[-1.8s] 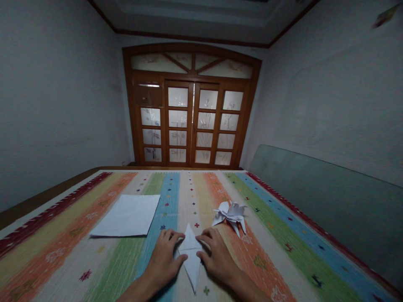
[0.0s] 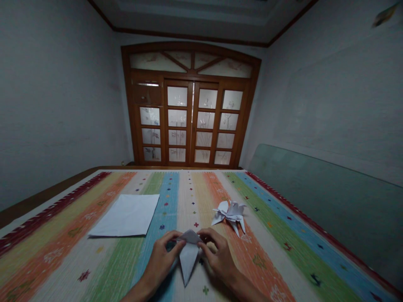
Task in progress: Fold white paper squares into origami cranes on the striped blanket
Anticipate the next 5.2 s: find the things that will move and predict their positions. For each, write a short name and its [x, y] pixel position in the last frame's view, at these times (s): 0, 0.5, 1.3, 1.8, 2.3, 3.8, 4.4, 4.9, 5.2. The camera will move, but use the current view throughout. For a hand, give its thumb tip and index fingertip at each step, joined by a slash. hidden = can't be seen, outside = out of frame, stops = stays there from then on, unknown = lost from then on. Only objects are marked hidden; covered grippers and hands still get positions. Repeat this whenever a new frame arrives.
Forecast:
left hand: [186, 240]/[188, 240] [184, 254]/[191, 257] [182, 233]/[186, 232] [183, 235]/[186, 234] [187, 246]/[190, 236] [189, 240]/[184, 237] [193, 246]/[188, 236] [191, 245]/[186, 236] [192, 246]/[189, 239]
right hand: [200, 244]/[196, 239] [204, 248]/[198, 250] [200, 251]/[195, 232] [201, 249]/[192, 241] [201, 241]/[201, 246] [195, 241]/[199, 228] [195, 241]/[195, 236] [194, 243]/[197, 232] [192, 244]/[196, 233]

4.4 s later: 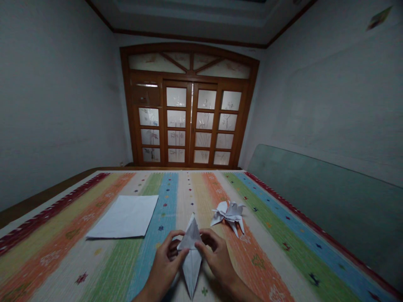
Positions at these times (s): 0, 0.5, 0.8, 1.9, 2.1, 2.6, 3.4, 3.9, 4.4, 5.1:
partly folded white paper crane: [191, 252] [191, 252] [190, 253] [184, 251] [185, 250] [184, 252] [185, 262] [184, 262] [183, 263] [188, 261]
left hand: [192, 247]/[187, 237] [190, 245]/[185, 237] [191, 247]/[188, 240] [189, 242]/[184, 248] [182, 238]/[185, 243] [185, 247]/[185, 238] [179, 251]/[184, 251] [176, 250]/[181, 255] [174, 259]/[183, 261] [185, 281]/[187, 276]
right hand: [193, 242]/[194, 237] [193, 244]/[196, 232] [191, 245]/[195, 233] [192, 254]/[186, 249] [192, 254]/[186, 244] [198, 245]/[194, 229] [196, 255]/[189, 252] [197, 255]/[184, 250] [198, 266]/[187, 264] [194, 279]/[190, 268]

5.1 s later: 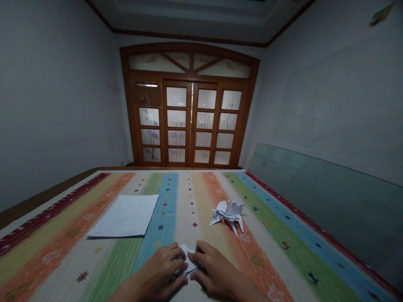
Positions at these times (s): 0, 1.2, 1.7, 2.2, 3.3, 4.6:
partly folded white paper crane: [188, 260] [189, 259] [188, 262] [188, 264] [187, 259] [182, 240]
left hand: [185, 280]/[187, 275] [185, 266]/[187, 270] [187, 264]/[193, 263] [185, 261]/[191, 259] [175, 269]/[191, 259] [171, 258]/[189, 237]
right hand: [193, 278]/[190, 267] [197, 260]/[188, 260] [196, 262]/[193, 263] [197, 261]/[190, 256] [196, 259]/[191, 259] [195, 252]/[186, 243]

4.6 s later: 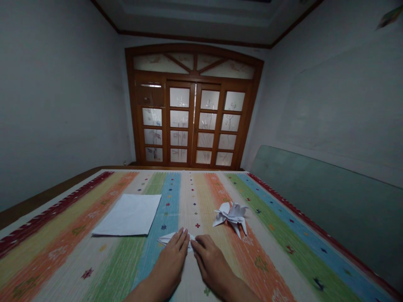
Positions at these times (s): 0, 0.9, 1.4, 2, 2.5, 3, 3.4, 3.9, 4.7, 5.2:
partly folded white paper crane: [184, 241] [183, 238] [184, 238] [186, 238] [185, 239] [185, 241] [185, 249] [184, 253] [189, 256] [190, 253]
left hand: [173, 258]/[191, 238] [182, 250]/[182, 230] [181, 251]/[184, 230] [183, 255]/[187, 232] [183, 248]/[188, 234] [182, 246]/[189, 243] [184, 245]/[186, 250] [180, 246]/[185, 243] [187, 266]/[194, 249] [185, 264]/[196, 253]
right hand: [197, 253]/[188, 244] [190, 264]/[186, 238] [190, 259]/[183, 241] [190, 262]/[184, 241] [193, 251]/[185, 237] [193, 247]/[187, 248] [193, 239]/[189, 238] [194, 247]/[189, 247] [200, 258]/[187, 251] [197, 259]/[192, 260]

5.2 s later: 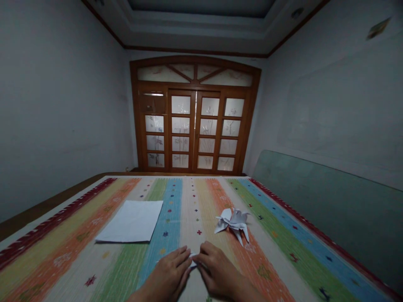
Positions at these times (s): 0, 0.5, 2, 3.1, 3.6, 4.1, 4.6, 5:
partly folded white paper crane: [192, 261] [191, 259] [192, 259] [191, 259] [192, 256] [189, 256] [196, 265] [195, 270]
left hand: [188, 272]/[198, 261] [187, 261]/[191, 262] [184, 259]/[189, 262] [181, 262]/[192, 256] [185, 262]/[195, 253] [172, 262]/[188, 257] [185, 265]/[196, 263] [185, 265]/[194, 264]
right hand: [199, 268]/[194, 268] [197, 262]/[194, 264] [204, 258]/[205, 256] [194, 264]/[190, 257] [197, 256]/[190, 254] [200, 251]/[192, 246] [201, 256]/[192, 246] [205, 267]/[191, 250]

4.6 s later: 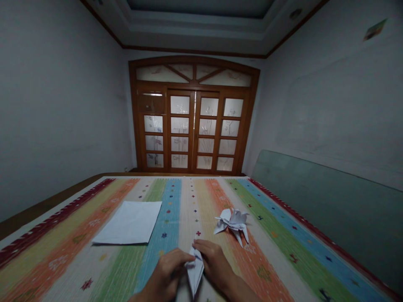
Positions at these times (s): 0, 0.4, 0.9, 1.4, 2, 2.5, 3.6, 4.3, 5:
partly folded white paper crane: [195, 267] [194, 272] [195, 273] [192, 268] [192, 270] [194, 274] [197, 285] [192, 269] [190, 262]
left hand: [184, 267]/[195, 264] [184, 266]/[193, 266] [187, 275]/[197, 272] [182, 267]/[192, 265] [183, 264]/[193, 268] [185, 269]/[193, 275] [192, 268]/[190, 271] [187, 264]/[190, 261] [182, 253]/[185, 259]
right hand: [200, 257]/[191, 248] [205, 268]/[190, 251] [205, 280]/[190, 252] [198, 264]/[187, 257] [201, 268]/[191, 268] [201, 267]/[189, 270] [191, 272]/[190, 277] [195, 265]/[193, 260] [194, 258]/[195, 261]

